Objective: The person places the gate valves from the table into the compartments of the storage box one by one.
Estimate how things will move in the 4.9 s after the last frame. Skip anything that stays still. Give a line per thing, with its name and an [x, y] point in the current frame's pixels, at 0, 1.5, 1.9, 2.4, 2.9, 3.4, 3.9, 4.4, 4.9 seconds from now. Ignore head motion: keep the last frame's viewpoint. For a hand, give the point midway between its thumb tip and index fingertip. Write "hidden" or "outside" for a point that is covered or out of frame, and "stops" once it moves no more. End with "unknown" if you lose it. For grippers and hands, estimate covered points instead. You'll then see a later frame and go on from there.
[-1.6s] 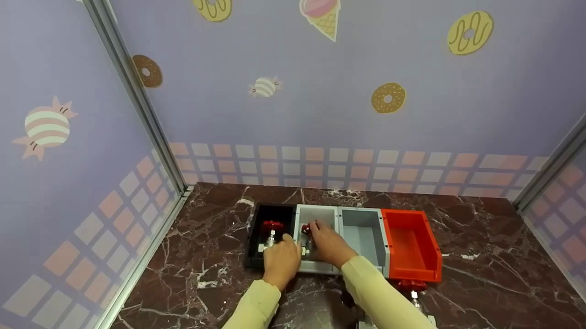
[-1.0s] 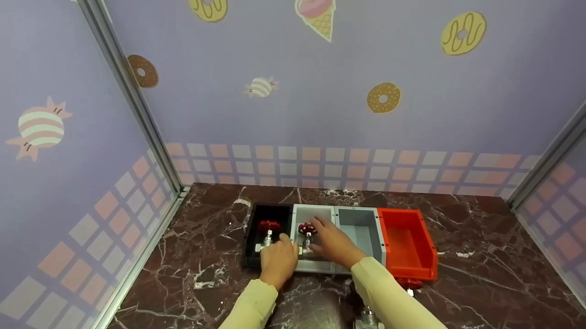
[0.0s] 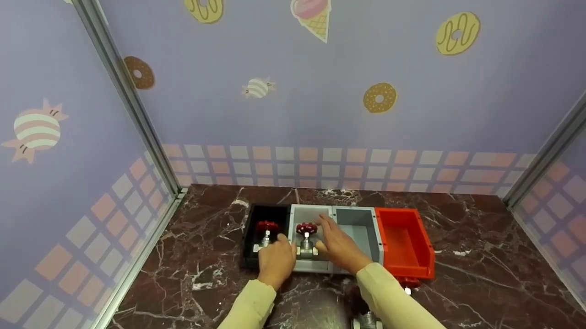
left hand: [286, 239] [288, 235] [291, 230] [301, 228] [314, 230] [324, 235] [333, 238] [333, 241] [333, 242]
right hand: [314, 227] [318, 245] [327, 250] [337, 259] [346, 271] [351, 287] [351, 306] stops

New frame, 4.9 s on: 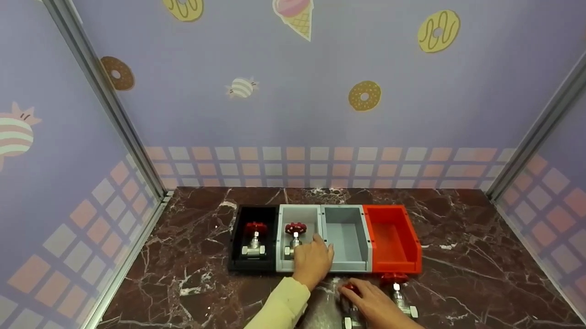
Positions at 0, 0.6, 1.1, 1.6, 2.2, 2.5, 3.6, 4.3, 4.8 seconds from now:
silver gate valve with red handwheel: [353, 311] [354, 305] [356, 301] [358, 290] [358, 276] [357, 270] [350, 251] [347, 244] [346, 242]
right hand: [339, 304] [339, 304] [342, 299] [347, 287] [347, 273] [346, 266] [342, 246] [339, 239] [338, 238]

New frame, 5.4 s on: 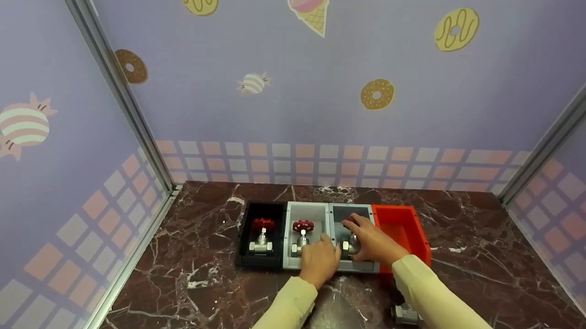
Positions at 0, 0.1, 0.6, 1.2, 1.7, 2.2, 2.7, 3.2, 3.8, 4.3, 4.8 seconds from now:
left hand: [330, 240] [330, 241] [329, 239] [329, 241] [329, 240] [329, 241] [329, 241] [330, 238] [340, 234] [366, 243] [372, 245]
right hand: [345, 235] [344, 235] [342, 235] [340, 236] [339, 236] [339, 235] [343, 230] [352, 234] [373, 243] [381, 265] [387, 289]

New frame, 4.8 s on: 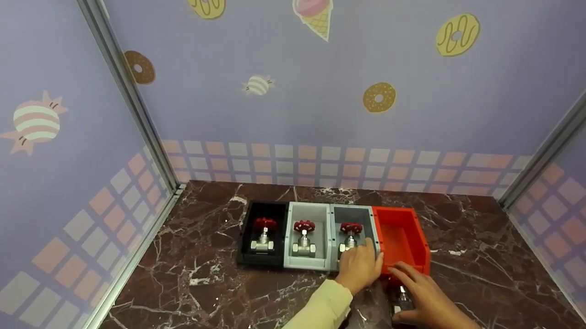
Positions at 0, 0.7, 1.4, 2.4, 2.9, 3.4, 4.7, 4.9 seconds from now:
silver gate valve with red handwheel: [403, 300] [403, 300] [404, 299] [407, 295] [409, 289] [410, 277] [403, 252] [402, 250]
right hand: [386, 289] [388, 298] [391, 296] [394, 291] [398, 285] [401, 273] [395, 247] [394, 245]

